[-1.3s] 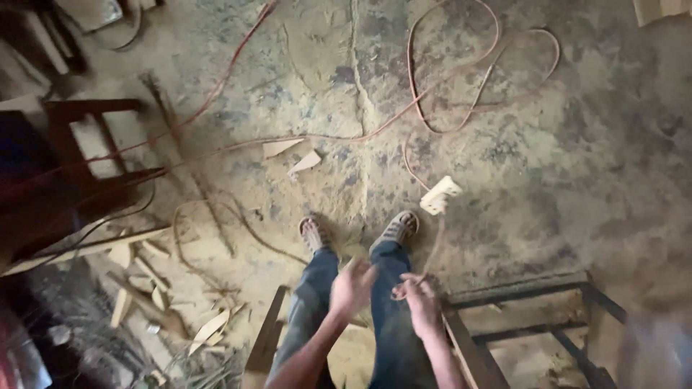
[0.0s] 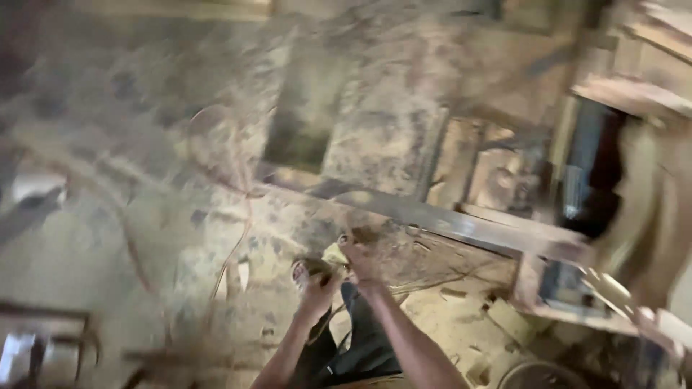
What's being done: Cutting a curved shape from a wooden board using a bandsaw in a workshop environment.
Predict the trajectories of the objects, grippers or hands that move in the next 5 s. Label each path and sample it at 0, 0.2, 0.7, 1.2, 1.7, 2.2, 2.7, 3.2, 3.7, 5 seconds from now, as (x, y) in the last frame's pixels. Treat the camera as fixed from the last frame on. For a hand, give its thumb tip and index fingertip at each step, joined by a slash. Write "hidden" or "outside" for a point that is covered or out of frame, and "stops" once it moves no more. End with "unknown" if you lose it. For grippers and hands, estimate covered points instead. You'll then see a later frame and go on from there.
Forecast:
white extension socket with orange cord: (336, 255) (378, 231) (356, 273) (322, 330) (440, 338) (357, 267) (417, 248) stops
left hand: (340, 277)/(330, 296) (319, 290)/(309, 304) (368, 336)/(365, 339) (373, 311)/(381, 300) (365, 311)/(354, 309) (398, 294)/(394, 288) (396, 296)/(387, 277) (376, 287)/(369, 279) (416, 287)/(410, 278) (348, 273)/(344, 261)
right hand: (347, 236)/(350, 240) (391, 229)/(399, 237) (416, 284)/(415, 263) outside/(448, 350) outside/(487, 372) (427, 354)/(412, 343) outside outside outside outside

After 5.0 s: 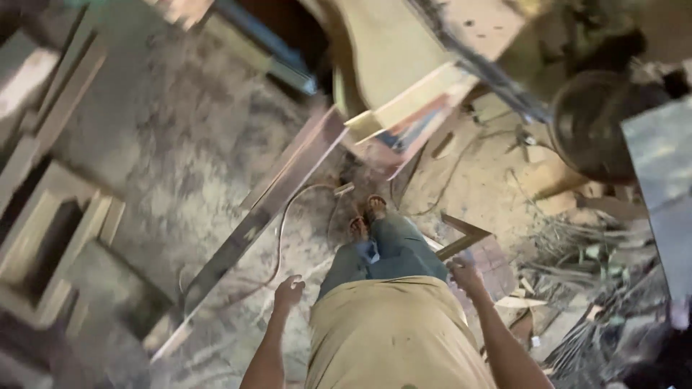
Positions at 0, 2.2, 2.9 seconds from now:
curved wooden board: (395, 52) (395, 52) (365, 38)
left hand: (306, 282)/(302, 275) (259, 201)/(274, 180) outside
right hand: (449, 263)/(452, 260) outside/(458, 5) outside

